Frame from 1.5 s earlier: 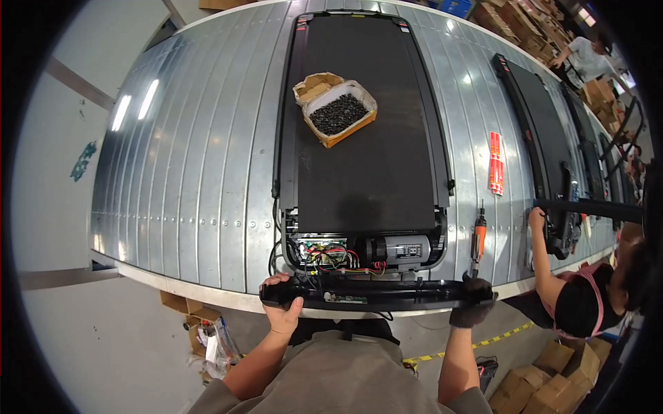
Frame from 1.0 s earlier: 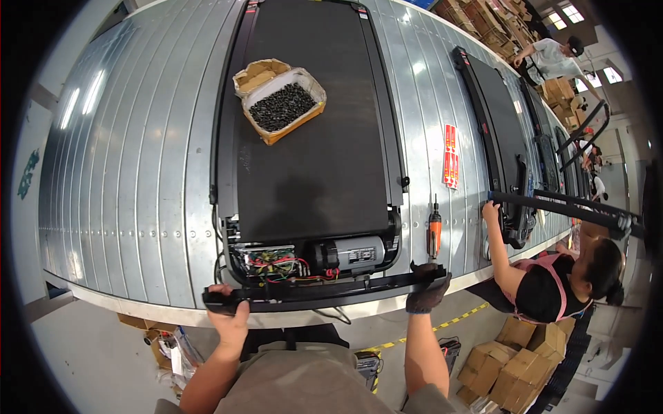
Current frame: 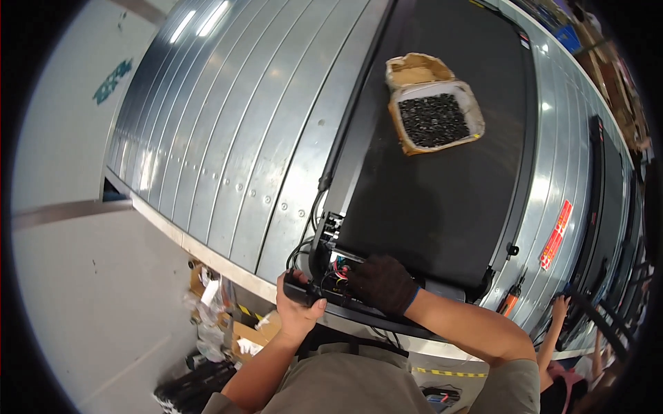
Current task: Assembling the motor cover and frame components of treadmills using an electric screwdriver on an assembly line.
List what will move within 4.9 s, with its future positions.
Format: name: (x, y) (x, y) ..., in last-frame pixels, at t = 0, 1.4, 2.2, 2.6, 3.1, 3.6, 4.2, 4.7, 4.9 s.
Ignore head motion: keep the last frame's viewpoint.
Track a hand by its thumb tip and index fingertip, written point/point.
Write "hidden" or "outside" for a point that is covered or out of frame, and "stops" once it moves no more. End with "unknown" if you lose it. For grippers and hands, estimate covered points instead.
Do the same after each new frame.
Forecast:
black plastic-wrapped motor cover: (365, 317) (341, 226) (423, 285) (462, 238) stops
orange electric screwdriver: (511, 300) (511, 300) (511, 300) (464, 230) (410, 345) (392, 317) (431, 313) (404, 326) (395, 332)
left hand: (327, 301)/(296, 272) (259, 158)/(247, 155) (230, 140)/(221, 138) (252, 89)/(257, 101) (310, 90)/(309, 103) (314, 111)/(350, 71) (322, 119)/(358, 77) (331, 105)/(348, 73) (312, 80)/(328, 62)
right hand: (358, 289)/(349, 277) (407, 209)/(429, 216) (394, 210)/(429, 208) (423, 212)/(433, 215) (356, 271)/(364, 278) (295, 228)/(325, 226) (316, 226)/(338, 230) (347, 282)/(362, 281) (352, 299)/(366, 299)

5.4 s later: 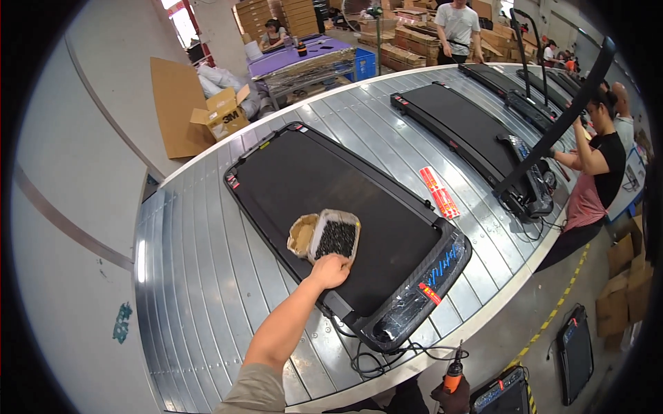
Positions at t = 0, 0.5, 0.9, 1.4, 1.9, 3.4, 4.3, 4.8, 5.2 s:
orange electric screwdriver: (454, 377) (444, 381) (401, 365) (365, 368) (363, 362) (354, 399) (323, 391) (438, 380) (386, 367)
cardboard box of black screws: (331, 238) (307, 247) (307, 247) (307, 247) (307, 247) (307, 247) (344, 256) (316, 271) (316, 271)
small black screw: hidden hidden (329, 271) (318, 341) (336, 327) (401, 361) hidden hidden hidden
left hand: (344, 269)/(350, 262) (353, 244)/(351, 243) (326, 268)/(327, 267) (309, 342)/(316, 341) (329, 322)/(333, 323) (493, 354)/(497, 308) (334, 249)/(323, 241) (312, 275)/(309, 272) (281, 274)/(281, 273)
right hand: (438, 388)/(445, 375) (427, 392)/(438, 379) (390, 380)/(406, 363) (366, 390)/(377, 365) (358, 383)/(365, 363) (334, 394)/(344, 388) (298, 394)/(314, 393) (415, 385)/(430, 379) (370, 380)/(387, 363)

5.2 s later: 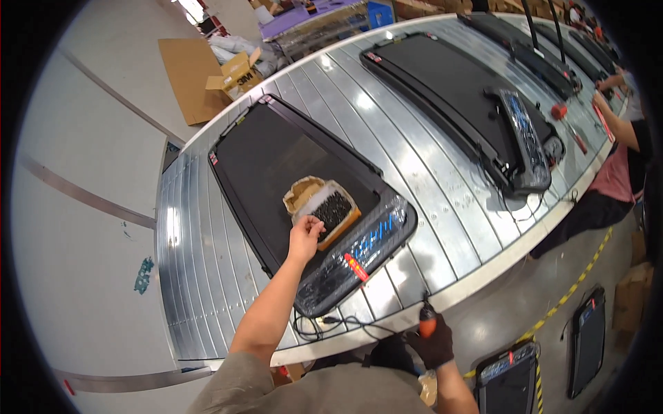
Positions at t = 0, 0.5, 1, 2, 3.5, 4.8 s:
orange electric screwdriver: (427, 322) (370, 330) (358, 336) (313, 333) (469, 316) (445, 329)
black power cord: (347, 322) (347, 322) (347, 322) (347, 322) (245, 263) (237, 234)
small black screw: (322, 226) (335, 292) (333, 302) (291, 300) hidden hidden
left hand: (321, 226)/(321, 225) (330, 287)/(335, 293) (329, 301)/(334, 302) (255, 280)/(251, 256) (255, 267)/(256, 267) (373, 256)/(376, 252)
right hand: (410, 335)/(429, 317) (367, 351)/(376, 329) (352, 358)/(358, 339) (311, 354)/(325, 331) (456, 332)/(470, 320) (429, 348)/(451, 327)

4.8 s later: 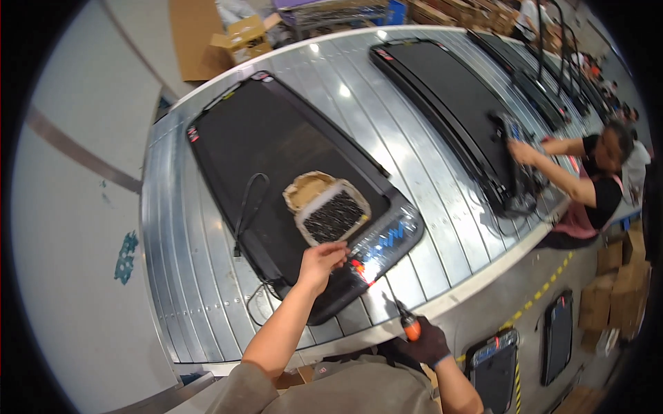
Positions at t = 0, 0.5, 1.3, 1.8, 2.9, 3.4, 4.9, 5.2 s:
orange electric screwdriver: (409, 325) (353, 321) (309, 306) (303, 311) (323, 312) (402, 224) (441, 281) (416, 273)
small black screw: (347, 248) (315, 287) (289, 264) (282, 274) hidden hidden hidden hidden
left hand: (344, 249)/(346, 245) (307, 282)/(313, 285) (283, 261)/(288, 261) (276, 274)/(280, 274) (292, 290)/(277, 252) (306, 323)/(289, 308) (299, 264)/(295, 260) (289, 271)/(284, 268)
right hand: (395, 342)/(414, 323) (353, 340)/(364, 317) (304, 323)/(317, 307) (298, 332)/(312, 314) (319, 330)/(328, 313) (394, 242)/(393, 230) (432, 297)/(431, 287) (409, 288)/(407, 281)

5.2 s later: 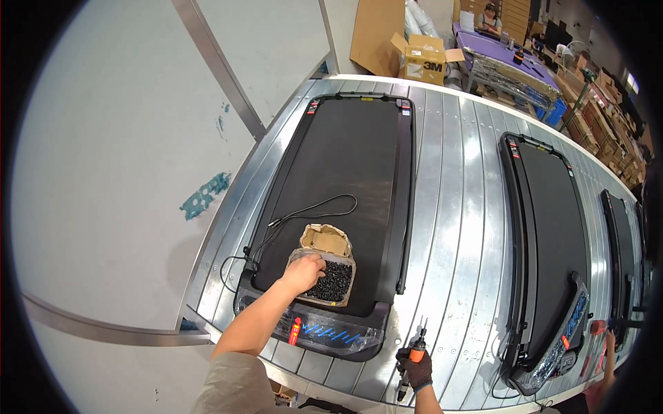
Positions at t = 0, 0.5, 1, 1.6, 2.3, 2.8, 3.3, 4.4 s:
orange electric screwdriver: (417, 352) (392, 347) (366, 358) (369, 364) (344, 336) (337, 334) (349, 327) (536, 303)
cardboard box of black screws: (324, 273) (324, 273) (324, 273) (324, 273) (324, 273) (324, 273) (324, 273) (361, 267)
small black screw: hidden (277, 237) (317, 315) (320, 333) (292, 321) (282, 320) (297, 318) hidden
left hand: (323, 274)/(322, 269) (278, 239)/(275, 237) (308, 307)/(311, 315) (315, 327)/(318, 327) (282, 321)/(288, 317) (267, 289)/(257, 277) (282, 281)/(271, 267) (354, 304)/(346, 306)
right hand: (402, 359)/(405, 352) (375, 356)/(385, 347) (359, 373)/(367, 349) (364, 386)/(365, 358) (349, 353)/(343, 336) (342, 348)/(337, 335) (354, 337)/(350, 329) (489, 304)/(507, 272)

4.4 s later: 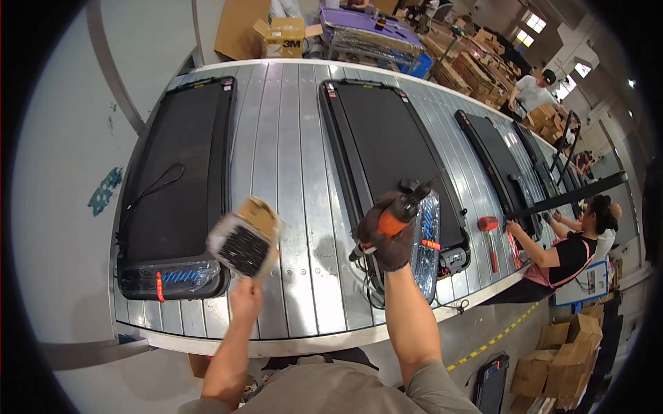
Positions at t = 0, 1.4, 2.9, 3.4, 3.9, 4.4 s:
black plastic-wrapped motor cover: (427, 243) (427, 243) (427, 243) (427, 243) (365, 258) (430, 316)
orange electric screwdriver: (394, 219) (426, 304) (456, 305) (428, 265) (485, 256) (485, 256)
cardboard box of black screws: (246, 243) (253, 263) (276, 268) (362, 179) (432, 173) (432, 173)
left hand: (258, 283)/(251, 287) (353, 310)/(343, 304) (235, 288)/(239, 285) (334, 200)/(330, 202) (267, 352)/(277, 346) (334, 377)/(295, 357)
right hand: (362, 237)/(370, 206) (372, 288)/(342, 273) (444, 318)/(456, 310) (404, 280)/(418, 272) (305, 194)/(312, 178) (497, 287)/(483, 280)

